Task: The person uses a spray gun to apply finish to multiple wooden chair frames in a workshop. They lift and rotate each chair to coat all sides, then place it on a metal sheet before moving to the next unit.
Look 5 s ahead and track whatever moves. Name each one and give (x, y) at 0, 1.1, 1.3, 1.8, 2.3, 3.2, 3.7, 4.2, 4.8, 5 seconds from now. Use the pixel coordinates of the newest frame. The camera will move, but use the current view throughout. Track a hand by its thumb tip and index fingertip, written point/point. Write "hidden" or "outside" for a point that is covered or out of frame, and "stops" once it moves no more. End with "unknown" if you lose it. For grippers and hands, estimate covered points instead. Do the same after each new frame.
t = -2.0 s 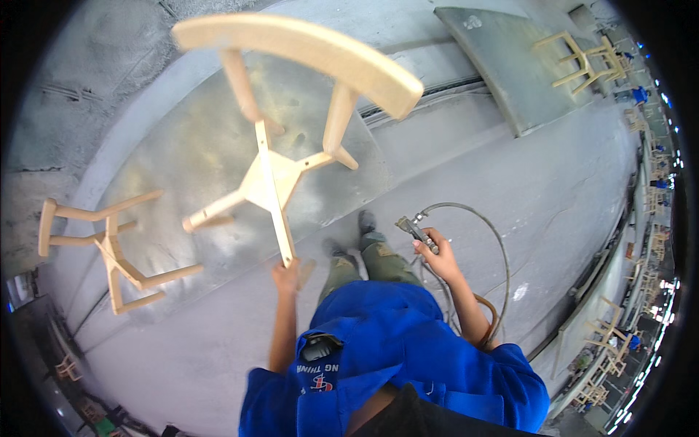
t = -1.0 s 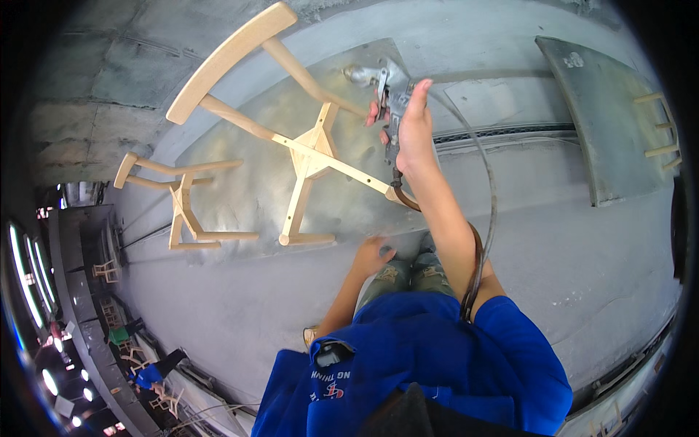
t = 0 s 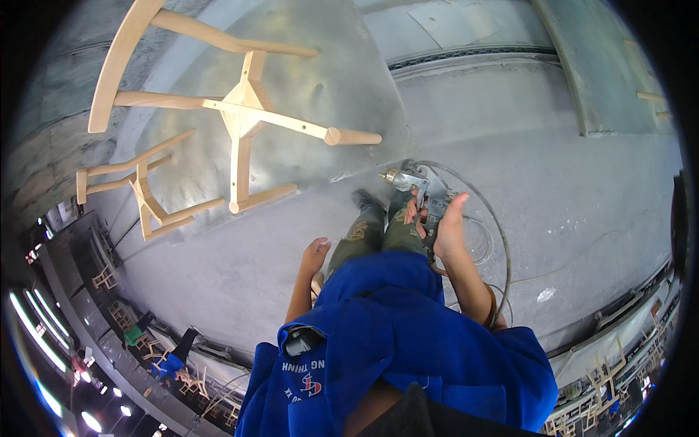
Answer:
metal spray gun with hose: (426, 192) (347, 240) (363, 234) (298, 221) (286, 257) (253, 250) (213, 233) (208, 170) (194, 181) (191, 140)
left hand: (328, 244)/(325, 240) (285, 280)/(286, 280) (284, 272)/(287, 271) (282, 275)/(282, 272) (290, 281)/(291, 277) (274, 293)/(279, 292) (264, 265)/(268, 263) (297, 288)/(302, 286) (277, 259)/(282, 255) (292, 265)/(298, 264)
right hand: (462, 186)/(415, 191) (339, 248)/(355, 239) (352, 238)/(364, 234) (296, 230)/(302, 227) (292, 268)/(285, 251) (251, 258)/(257, 247) (220, 242)/(216, 235) (207, 181)/(212, 163) (196, 193)/(197, 174) (198, 158)/(201, 137)

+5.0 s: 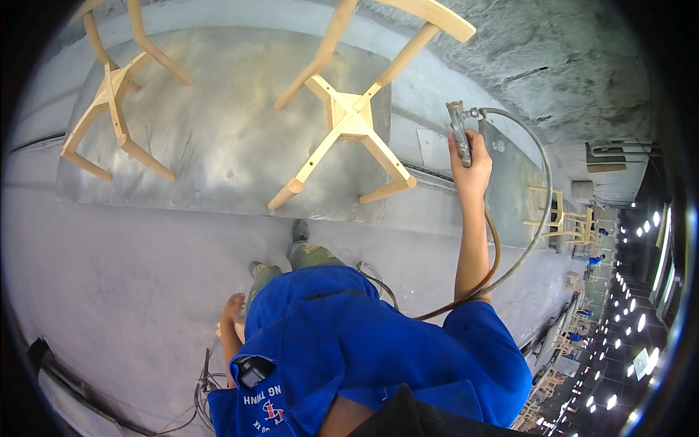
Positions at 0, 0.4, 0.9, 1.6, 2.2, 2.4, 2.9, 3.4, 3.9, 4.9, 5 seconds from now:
metal spray gun with hose: (460, 130) (486, 127) (434, 69) (343, 0) (531, 75) (521, 101) (417, 158) (479, 189) (442, 213) hidden hidden
light wooden chair frame: (349, 114) (349, 114) (349, 114) (349, 114) (349, 114) (349, 114) (344, 115) (322, 107) (336, 97) stops
left hand: (242, 291)/(242, 293) (245, 269)/(244, 268) (237, 277)/(234, 278) (196, 255)/(200, 258) (195, 225)/(195, 224) (237, 189)/(234, 182) (303, 167)/(294, 155) (256, 133)/(251, 128) (221, 249)/(214, 254) (402, 236)/(397, 236) (402, 238)/(396, 237)
right hand: (444, 138)/(458, 134) (479, 127)/(474, 134) (425, 74)/(422, 75) (324, 4)/(348, 16) (523, 65)/(512, 79) (513, 90)/(505, 100) (413, 164)/(411, 160) (494, 194)/(472, 187) (460, 210)/(440, 209) (375, 344)/(375, 349) (382, 334)/(380, 337)

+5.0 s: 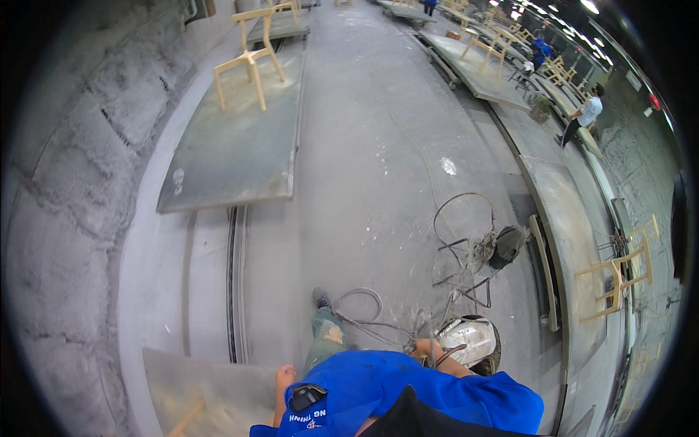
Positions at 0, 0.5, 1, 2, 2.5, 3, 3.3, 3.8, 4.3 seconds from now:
metal spray gun with hose: hidden hidden hidden hidden (347, 45) (315, 19) (297, 18) (284, 23) (281, 39)
light wooden chair frame: (248, 58) (248, 58) (248, 58) (248, 58) (248, 58) (248, 59) (261, 53) (263, 63) (245, 68)
left hand: (293, 364)/(294, 365) (271, 276)/(271, 280) (284, 190)/(285, 193) (278, 93)/(270, 98) (279, 22)/(267, 21) (274, 18)/(264, 14) (288, 18)/(279, 17) (278, 28)/(276, 31) (238, 22)/(238, 24)
right hand: (409, 356)/(416, 348) (394, 278)/(399, 273) (382, 216)/(392, 215) (367, 105)/(375, 109) (344, 46)/(350, 47) (315, 19)/(318, 19) (299, 15)/(298, 21) (290, 18)/(285, 24) (282, 34)/(280, 40)

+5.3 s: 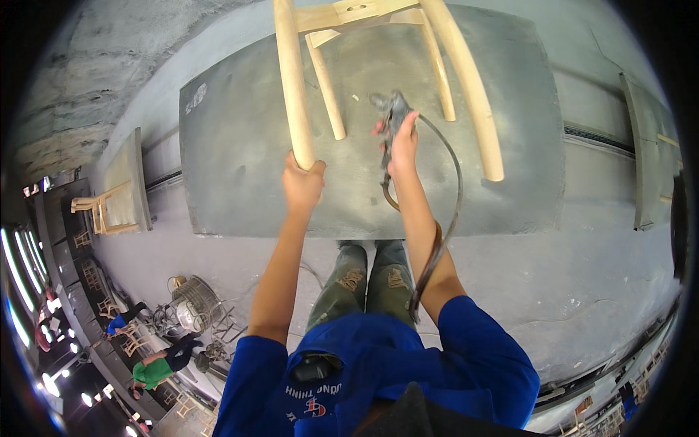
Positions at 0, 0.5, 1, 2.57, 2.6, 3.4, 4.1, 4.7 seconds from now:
metal spray gun with hose: (393, 120) (400, 175) (415, 90) (390, 204) (371, 203) (72, 188) (565, 423) (504, 405)
light wooden chair frame: (360, 15) (350, 22) (347, 21) (334, 50) (336, 51) (332, 60) (342, 99) (406, 112)
left hand: (320, 164)/(310, 158) (318, 164)/(308, 156) (309, 147)/(301, 143) (324, 203)/(313, 192) (326, 206)/(314, 195) (337, 215)/(325, 205) (325, 226)/(318, 210) (339, 189)/(339, 178)
right hand: (415, 113)/(386, 122) (423, 164)/(396, 169) (432, 96)/(404, 99) (400, 245)/(396, 188) (376, 262)/(382, 185) (68, 253)/(104, 162) unknown

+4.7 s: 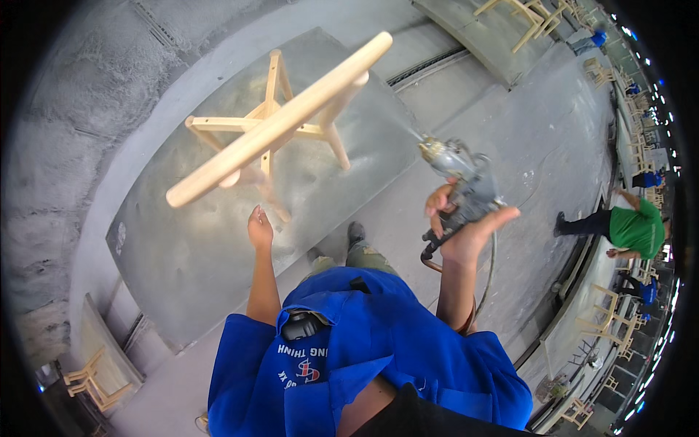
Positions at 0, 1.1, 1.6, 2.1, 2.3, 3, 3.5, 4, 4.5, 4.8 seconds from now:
metal spray gun with hose: (463, 184) (370, 221) (341, 240) (338, 312) (363, 282) (474, 202) (516, 200) (438, 165) (387, 191) (394, 182)
light wooden chair frame: (270, 123) (270, 123) (270, 123) (270, 123) (270, 123) (255, 163) (290, 125) (296, 112) stops
left hand: (263, 213)/(259, 209) (263, 278)/(264, 274) (248, 313)/(250, 314) (261, 238)/(265, 237) (251, 217)/(256, 210) (251, 272)/(239, 249) (407, 130)/(393, 115) (273, 328)/(269, 329) (319, 337)/(316, 337) (304, 330)/(303, 330)
right hand: (516, 211)/(445, 180) (401, 212)/(359, 214) (362, 221)/(335, 233) (402, 376)/(333, 294) (403, 370)/(369, 254) (482, 207)/(472, 202) (491, 224)/(511, 202) (429, 176)/(440, 157) (384, 198)/(393, 186) (388, 196)/(397, 178)

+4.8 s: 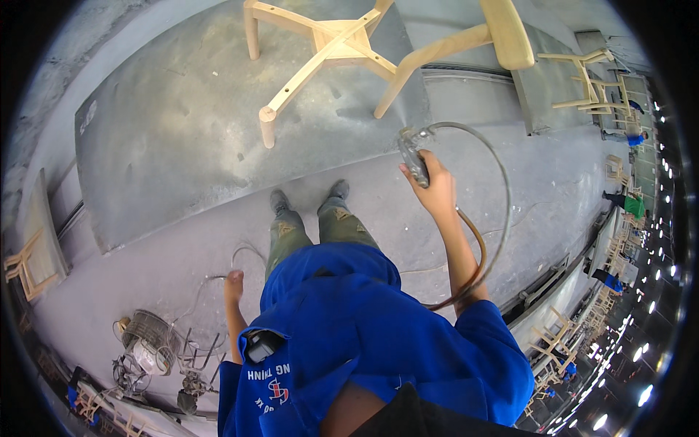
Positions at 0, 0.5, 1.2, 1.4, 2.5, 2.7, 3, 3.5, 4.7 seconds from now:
metal spray gun with hose: (413, 158) (368, 184) (326, 202) (303, 205) (394, 255) (388, 244) (406, 206) (470, 184) (481, 182)
light wooden chair frame: (341, 40) (341, 40) (341, 40) (341, 40) (325, 46) (300, 76) (259, 133) (306, 69) (343, 62)
left hand: (241, 271)/(240, 270) (236, 249)/(235, 247) (228, 257)/(229, 255) (228, 255)/(228, 253) (280, 93)/(270, 109) (258, 141)/(257, 157) (249, 211)/(259, 217) (327, 125)/(323, 128) (297, 125)/(286, 133)
right hand: (400, 169)/(417, 156) (359, 199)/(375, 179) (316, 224)/(331, 194) (295, 223)/(309, 196) (386, 260)/(394, 257) (385, 249)/(388, 247) (411, 214)/(406, 214) (484, 197)/(465, 189) (500, 195)/(466, 179)

